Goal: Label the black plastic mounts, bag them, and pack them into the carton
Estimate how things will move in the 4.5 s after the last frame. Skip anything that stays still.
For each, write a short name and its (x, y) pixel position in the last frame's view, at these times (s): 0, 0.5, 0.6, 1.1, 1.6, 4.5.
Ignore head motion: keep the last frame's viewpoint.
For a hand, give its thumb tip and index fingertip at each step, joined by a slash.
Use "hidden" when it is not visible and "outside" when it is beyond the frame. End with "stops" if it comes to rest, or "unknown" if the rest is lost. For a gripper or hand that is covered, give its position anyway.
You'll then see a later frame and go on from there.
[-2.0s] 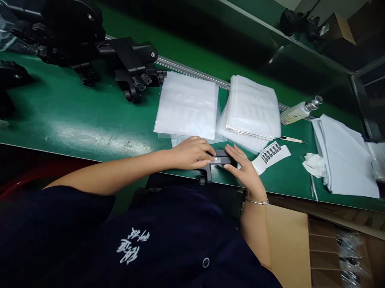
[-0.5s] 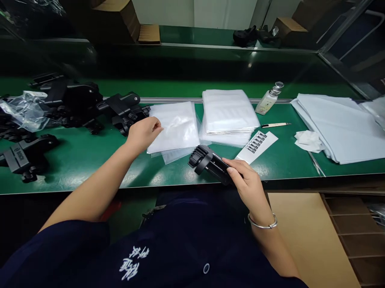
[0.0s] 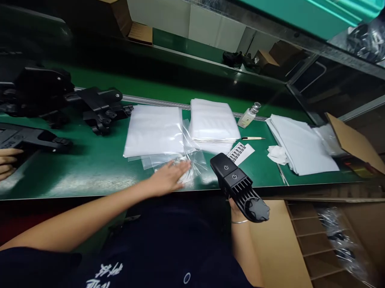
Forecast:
black plastic mount: (207, 185) (219, 197) (185, 190) (175, 160) (166, 182) hidden
black plastic mount: hidden (22, 147) (22, 147) (22, 147) (22, 147) (120, 156)
clear plastic bag: (183, 166) (182, 163) (182, 162) (164, 164) (174, 189) hidden
left hand: (187, 185)/(192, 168) (179, 162)/(182, 165) (175, 161)/(180, 163) (192, 180)/(202, 174) (165, 177)/(180, 167) (138, 163)/(149, 149)

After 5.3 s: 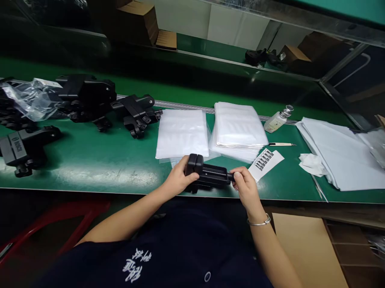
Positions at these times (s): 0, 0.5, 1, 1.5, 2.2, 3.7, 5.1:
black plastic mount: (206, 174) (214, 175) (210, 187) (214, 182) (208, 173) (220, 186) (200, 179)
left hand: (202, 171)/(198, 161) (203, 182)/(212, 172) (205, 176)/(204, 164) (207, 192)/(202, 169) (194, 165)/(195, 156) (215, 170)/(217, 158) (200, 154)/(210, 161)
right hand: (234, 172)/(230, 173) (239, 181)/(243, 173) (241, 195)/(238, 186) (242, 177)/(232, 173) (233, 173)/(230, 170) (232, 171)/(218, 172) (223, 191)/(227, 173)

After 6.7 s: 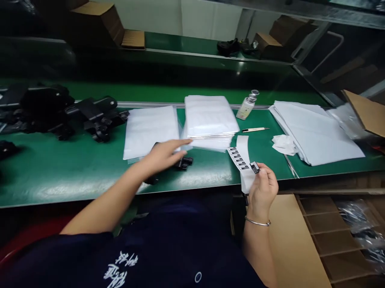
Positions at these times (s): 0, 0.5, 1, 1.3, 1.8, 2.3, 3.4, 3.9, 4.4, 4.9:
black plastic mount: (168, 161) (172, 166) (170, 166) (168, 166) (164, 167) (174, 166) (179, 170) (200, 167) (193, 165) (187, 163)
clear plastic bag: hidden hidden hidden hidden hidden hidden (151, 137) (152, 136) (175, 162) (173, 157)
small black-and-white label: (255, 167) (246, 139) (176, 166) (175, 166) (172, 166) (177, 165) hidden hidden hidden hidden
left hand: (187, 155)/(192, 142) (164, 159)/(172, 152) (167, 161)/(174, 153) (166, 161)/(174, 154) (162, 163)/(170, 157) (171, 175)/(176, 170) (143, 149)/(142, 151) (150, 145)/(145, 146) (187, 181)/(194, 171) (178, 158)/(183, 158)
right hand: (259, 170)/(255, 171) (246, 142)/(245, 145) (178, 159)/(182, 166) (177, 160)/(182, 166) (176, 160)/(180, 167) (188, 166)/(186, 152) (194, 172)/(189, 162) (211, 171)/(208, 161) unknown

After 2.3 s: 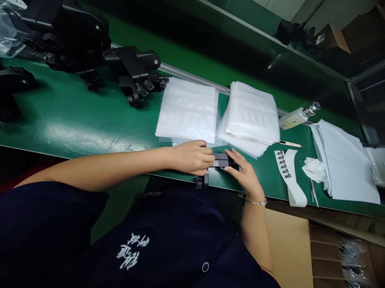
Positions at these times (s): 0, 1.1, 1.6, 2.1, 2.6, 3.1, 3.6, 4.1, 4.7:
black plastic mount: (214, 163) (229, 176) (251, 179) (242, 173) (234, 168) (226, 163) (222, 187) (218, 160) (207, 192)
clear plastic bag: hidden (191, 120) (197, 122) (208, 155) (207, 149) (202, 149) (197, 159) (204, 121) (190, 155)
small black-and-white label: (216, 163) hidden hidden hidden hidden (226, 164) (231, 182) (225, 183) (218, 185)
left hand: (210, 172)/(212, 167) (180, 132)/(177, 133) (191, 131)/(186, 130) (215, 178)/(222, 170) (213, 152)/(215, 153) (215, 159)/(229, 150) (208, 157)/(221, 148) (211, 158)/(223, 149) (205, 154)/(216, 146)
right hand: (225, 166)/(225, 150) (241, 181)/(236, 167) (258, 185)/(254, 172) unknown

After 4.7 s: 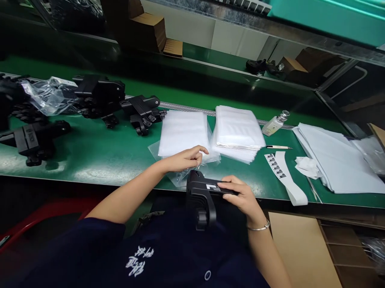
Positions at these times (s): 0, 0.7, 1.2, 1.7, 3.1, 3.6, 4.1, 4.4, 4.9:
black plastic mount: (203, 193) (209, 168) (196, 170) (209, 192) hidden hidden hidden hidden hidden
black plastic mount: hidden (70, 150) (70, 150) (70, 150) hidden (59, 144) (137, 149) (200, 166) (204, 168)
clear plastic bag: (186, 165) (200, 156) (203, 172) (213, 195) hidden hidden hidden hidden hidden
left hand: (198, 162)/(207, 155) (201, 171)/(213, 164) (251, 220)/(271, 222) (203, 199)/(214, 185) (232, 197)/(236, 190) (87, 142)/(75, 139) (157, 155)/(160, 149) (196, 171)/(203, 157) (198, 169)/(196, 156)
right hand: (223, 194)/(218, 184) (215, 180)/(213, 172) (208, 180)/(204, 170) (220, 191)/(223, 166) unknown

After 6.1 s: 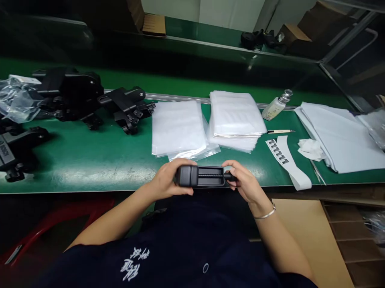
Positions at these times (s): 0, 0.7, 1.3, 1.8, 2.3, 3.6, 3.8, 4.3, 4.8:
black plastic mount: (202, 176) (205, 166) (204, 164) (199, 162) (202, 157) (207, 171) (205, 172) (201, 165) (193, 155)
white strip of labels: (288, 162) (288, 162) (288, 162) (288, 162) (288, 162) (288, 162) (288, 162) (288, 162) (279, 160)
left hand: (194, 191)/(193, 162) (188, 151)/(195, 148) (189, 154)/(193, 144) (181, 147)/(188, 144) (180, 139)/(192, 140) (189, 157)/(202, 168) (190, 154)/(201, 166) (195, 149)/(198, 148) (228, 157)/(228, 153)
right hand: (228, 169)/(221, 167) (231, 166)/(229, 162) (228, 164)/(226, 164) (227, 164)/(224, 162) (225, 172)/(227, 152) (232, 169)/(229, 169) (222, 176)/(225, 168) (257, 166)/(258, 154) (282, 168)/(282, 158)

